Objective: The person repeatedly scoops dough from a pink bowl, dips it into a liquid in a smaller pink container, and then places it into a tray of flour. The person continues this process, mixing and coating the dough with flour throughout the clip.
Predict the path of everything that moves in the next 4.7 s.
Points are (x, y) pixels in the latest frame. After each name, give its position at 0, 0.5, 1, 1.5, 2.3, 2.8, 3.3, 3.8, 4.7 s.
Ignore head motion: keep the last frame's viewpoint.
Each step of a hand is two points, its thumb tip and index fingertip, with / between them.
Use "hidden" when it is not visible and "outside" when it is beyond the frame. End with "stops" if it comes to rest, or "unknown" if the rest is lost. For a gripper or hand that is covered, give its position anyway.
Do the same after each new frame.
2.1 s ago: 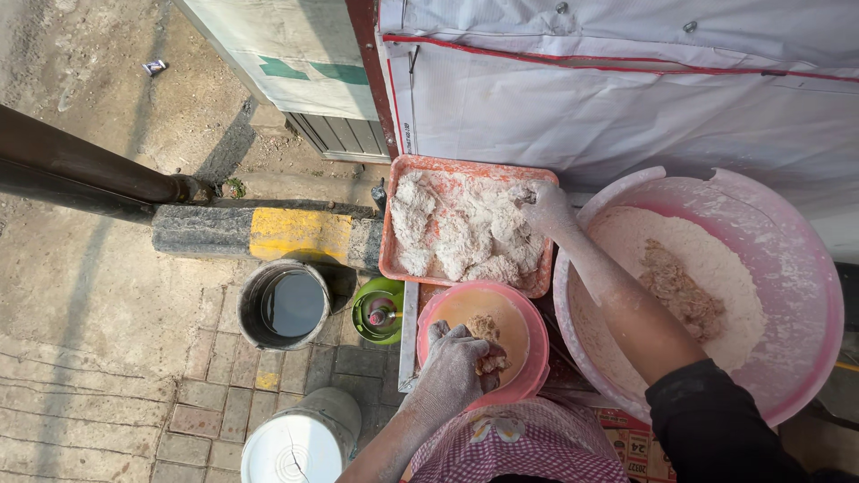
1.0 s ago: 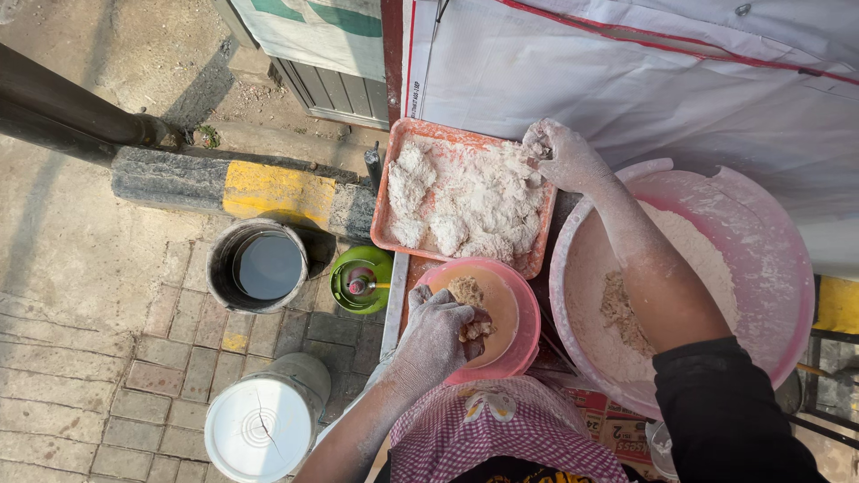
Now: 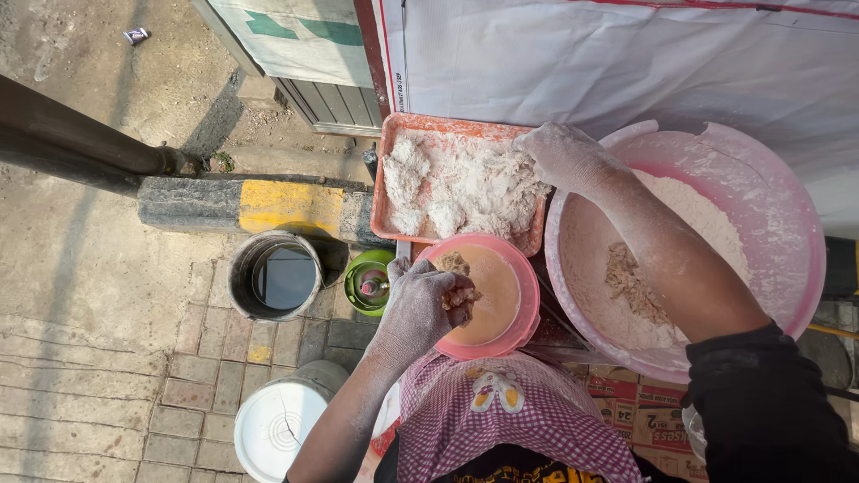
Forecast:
battered dough clump: (456, 284) (440, 274) (437, 285) (444, 287) (431, 282) (429, 269) (427, 255) (418, 274) (568, 222)
ragged coated dough clump: (513, 172) (508, 278) (468, 291) (473, 291) hidden hidden hidden (465, 289) (465, 287)
left hand: (467, 315)/(469, 291) (452, 302)/(446, 274) (446, 313)/(443, 283) (445, 315)/(445, 285) (413, 295)/(413, 268) unknown
right hand: (543, 160)/(531, 154) (536, 258)/(521, 257) (478, 294)/(476, 293) (485, 299)/(476, 288) (482, 298)/(474, 286) (455, 272)/(458, 265) (459, 267)/(465, 265) (483, 292)/(468, 272) (477, 299)/(473, 289)

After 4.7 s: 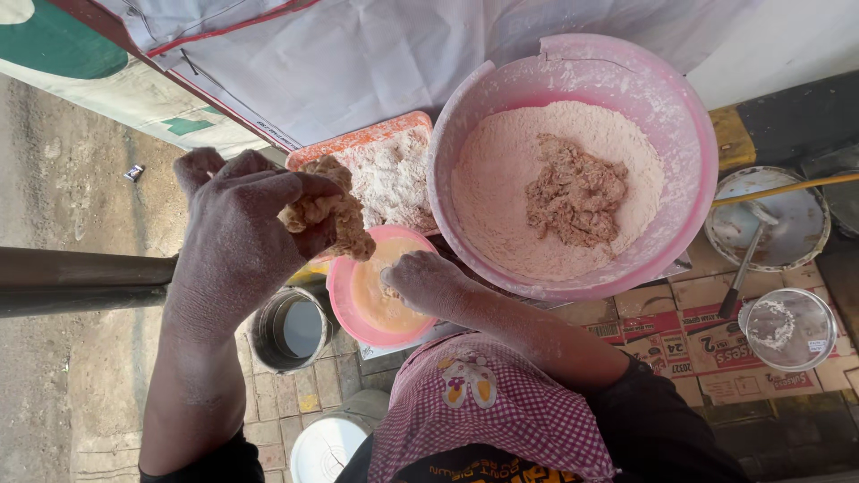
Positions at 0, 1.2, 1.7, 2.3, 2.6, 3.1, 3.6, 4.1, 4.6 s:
coated dough piece: hidden (326, 194) (323, 191) (324, 205) (306, 182) (323, 176) (317, 195) (321, 176) (303, 175)
left hand: (345, 232)/(337, 193) (355, 234)/(338, 219) (353, 208)/(345, 202) (332, 229)/(328, 226) (311, 193)/(309, 178) (319, 185)/(323, 181) (323, 234)/(324, 230) (316, 172)/(314, 168) (313, 211)/(320, 208)
right hand: (404, 291)/(399, 284) (404, 312)/(391, 288) (408, 314)/(393, 289) (413, 306)/(397, 284) (411, 305)/(397, 281) stops

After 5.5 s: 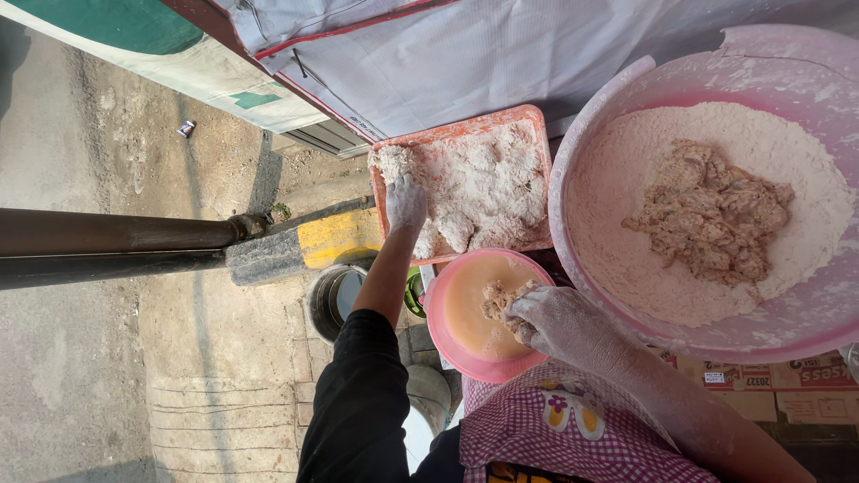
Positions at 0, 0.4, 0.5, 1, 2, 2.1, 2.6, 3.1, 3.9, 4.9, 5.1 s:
ragged coated dough clump: (506, 306) (509, 301) (509, 300) (509, 303) (506, 310) (504, 307) (506, 311) (580, 294) hidden hidden hidden
coated dough piece: (396, 165) (416, 171) (435, 185) (446, 155) (440, 175) (443, 166) (446, 161) (454, 180) (477, 272) (483, 296) (472, 297)
left hand: (420, 194)/(416, 191) (423, 182)/(409, 182) (419, 186)/(406, 182) (483, 197)/(463, 182) (447, 179)/(433, 158) (445, 177)/(432, 157) (442, 173)/(430, 157) (447, 183)/(435, 158) (465, 309)/(459, 282) (485, 311)/(477, 302) (478, 322)/(470, 306)
right hand: (520, 333)/(511, 316) (521, 332)/(512, 314) (521, 331)/(511, 313) (518, 329)/(508, 310) (518, 334)/(506, 318) (517, 332)/(505, 316) (521, 332)/(508, 312) (620, 294)/(606, 265) (755, 257)/(782, 226) (622, 220)/(626, 192) (497, 190)/(490, 166)

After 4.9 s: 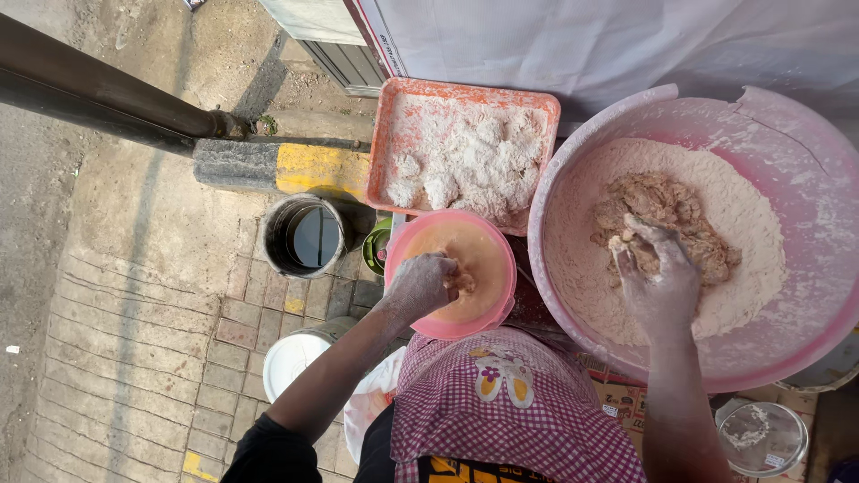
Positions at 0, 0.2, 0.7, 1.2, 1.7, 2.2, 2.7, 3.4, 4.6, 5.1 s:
coated dough piece: (458, 276) (453, 270) (441, 271) (442, 265) (446, 263) (446, 262) (446, 262) (448, 264) (454, 266) (447, 262)
coated dough lump: (499, 158) (499, 158) (490, 145) (497, 149) (534, 132) (528, 128) (517, 130) (489, 121) (469, 105) (448, 120)
right hand: (615, 247)/(630, 223) (508, 182)/(510, 157) (495, 166)/(481, 149) (509, 161)/(498, 156) (549, 130)/(535, 120) (523, 159)/(512, 136) (523, 123)/(530, 105) (479, 164)/(482, 148) (471, 140)/(463, 122) (473, 151)/(467, 143)

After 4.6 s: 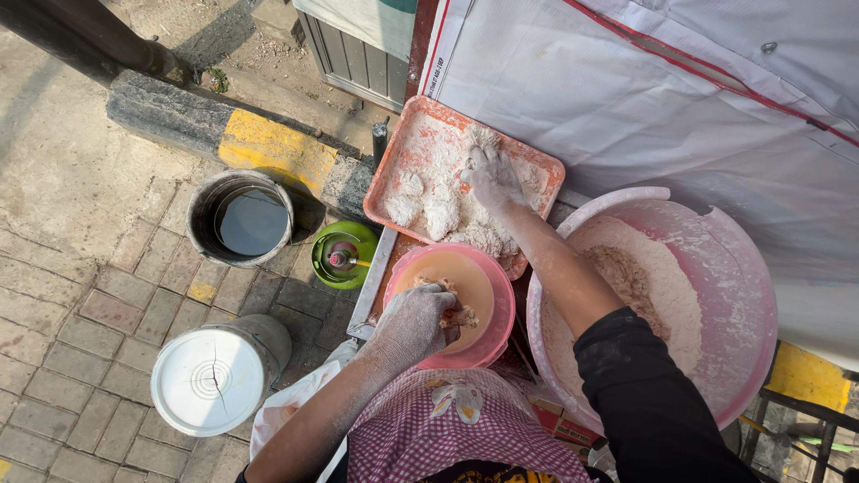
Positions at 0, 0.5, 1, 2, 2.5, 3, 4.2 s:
coated dough piece: (452, 306) (449, 303) (451, 298) (444, 300) (419, 284) (421, 287) (413, 275)
coated dough lump: (481, 148) (451, 153) (504, 179) (512, 209) (457, 309) (444, 291) (457, 343)
left hand: (453, 337)/(455, 312) (449, 334)/(449, 313) (451, 333)/(452, 308) (445, 327)/(444, 304) (426, 319)/(425, 292) (428, 321)/(426, 295) (437, 308)/(434, 280)
right hand: (474, 180)/(469, 161) (468, 189)/(462, 179) (516, 191)/(524, 174) (541, 236)/(536, 206) (481, 312)/(468, 303) (456, 301)/(456, 293) (478, 352)/(471, 331)

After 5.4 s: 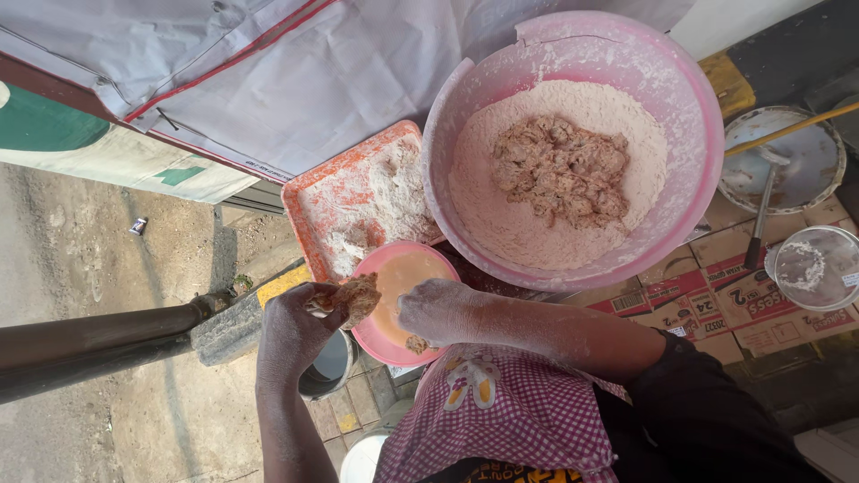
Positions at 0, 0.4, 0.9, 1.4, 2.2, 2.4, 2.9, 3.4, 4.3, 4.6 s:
coated dough piece: (349, 299) (464, 176) (559, 187) stops
coated dough lump: (417, 341) (424, 340) (424, 333) (412, 321) stops
small floured dough piece: (397, 168) (394, 168) (390, 169) (387, 182) (359, 213) (362, 211) (359, 208) (364, 229) (370, 216) (377, 216)
left hand: (347, 307)/(336, 285) (463, 194)/(464, 167) (393, 161)/(378, 147) (395, 192)/(376, 180) (359, 222)/(330, 212) (363, 234)/(348, 232) (364, 223)/(348, 219) (367, 250)/(348, 245) (387, 236)/(371, 217) (378, 242)/(369, 235)

